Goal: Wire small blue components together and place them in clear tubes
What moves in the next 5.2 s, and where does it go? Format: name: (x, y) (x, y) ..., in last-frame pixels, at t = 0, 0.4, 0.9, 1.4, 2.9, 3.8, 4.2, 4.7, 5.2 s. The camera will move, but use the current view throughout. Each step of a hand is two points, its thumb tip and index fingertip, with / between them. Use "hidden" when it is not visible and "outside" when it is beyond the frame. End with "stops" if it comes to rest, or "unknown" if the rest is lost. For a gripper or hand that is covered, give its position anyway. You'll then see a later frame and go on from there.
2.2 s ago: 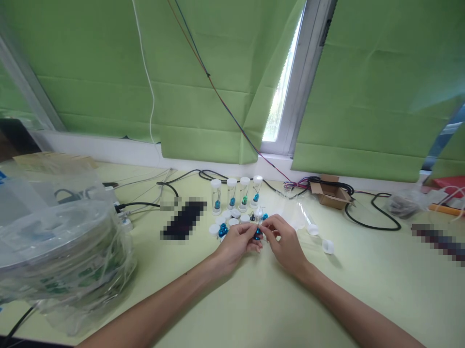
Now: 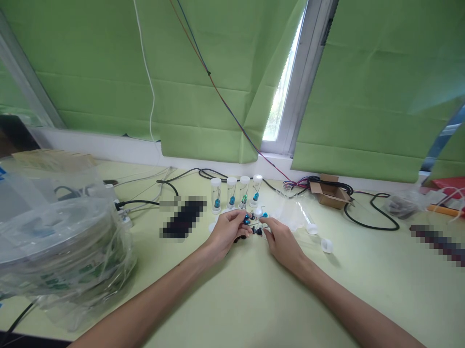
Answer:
right hand: (268, 230)/(257, 222) (270, 233)/(257, 222) (269, 231)/(255, 225) (269, 230)/(257, 226) (270, 228)/(261, 230) (267, 228)/(263, 235) (267, 226)/(264, 233) (270, 220)/(268, 223) (271, 213)/(270, 219)

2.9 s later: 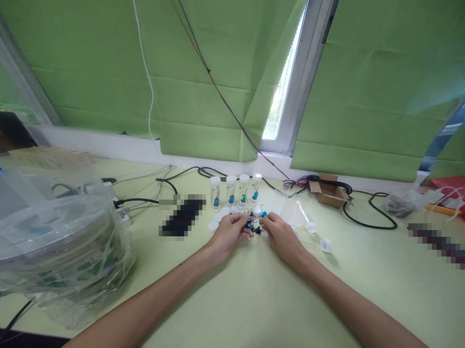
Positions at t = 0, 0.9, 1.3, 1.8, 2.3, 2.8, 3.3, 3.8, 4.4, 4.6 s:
right hand: (269, 227)/(260, 229) (266, 227)/(262, 234) (266, 225)/(263, 231) (269, 219)/(267, 221) (270, 212)/(269, 218) (266, 216)/(267, 222) (265, 218)/(266, 224) (264, 219)/(265, 225) (263, 222)/(262, 227) (263, 223)/(261, 227)

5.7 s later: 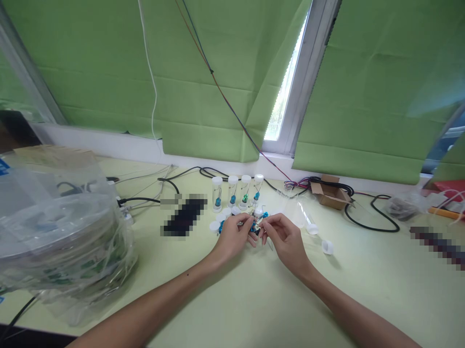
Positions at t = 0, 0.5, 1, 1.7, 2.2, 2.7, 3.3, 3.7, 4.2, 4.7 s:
right hand: (265, 223)/(265, 227) (269, 219)/(268, 225) (269, 219)/(266, 219) (268, 219)/(269, 218) (271, 216)/(271, 220) (267, 222)/(265, 223) (267, 222)/(267, 229) (268, 219)/(270, 230) (269, 217)/(269, 226) (266, 221)/(266, 227)

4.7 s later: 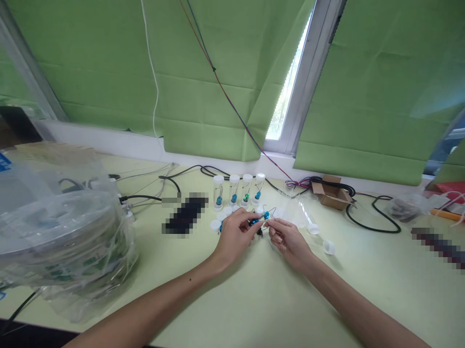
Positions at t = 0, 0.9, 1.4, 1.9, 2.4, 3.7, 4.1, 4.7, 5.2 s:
right hand: (268, 220)/(267, 226) (274, 214)/(274, 222) (275, 213)/(273, 225) (275, 212)/(272, 225) (273, 215)/(271, 215) (270, 214)/(272, 227) (273, 214)/(269, 216) (275, 216)/(270, 217) (277, 213)/(273, 224)

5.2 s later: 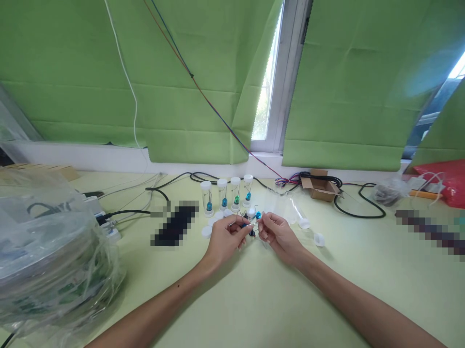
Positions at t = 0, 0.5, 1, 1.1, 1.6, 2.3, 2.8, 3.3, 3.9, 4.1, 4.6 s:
right hand: (264, 214)/(262, 225) (265, 212)/(264, 225) (261, 216)/(259, 214) (259, 217)/(259, 214) (259, 217)/(263, 225) (258, 217)/(260, 227) (260, 218)/(256, 218) (261, 218)/(257, 218) (264, 211)/(261, 224) stops

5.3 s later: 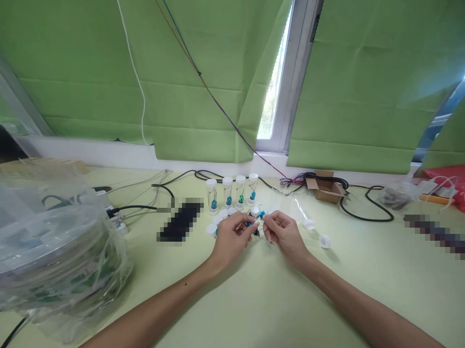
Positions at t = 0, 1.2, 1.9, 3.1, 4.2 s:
right hand: (266, 216)/(268, 224) (266, 215)/(262, 219) (267, 214)/(267, 219) (264, 216)/(266, 227) (264, 218)/(260, 218)

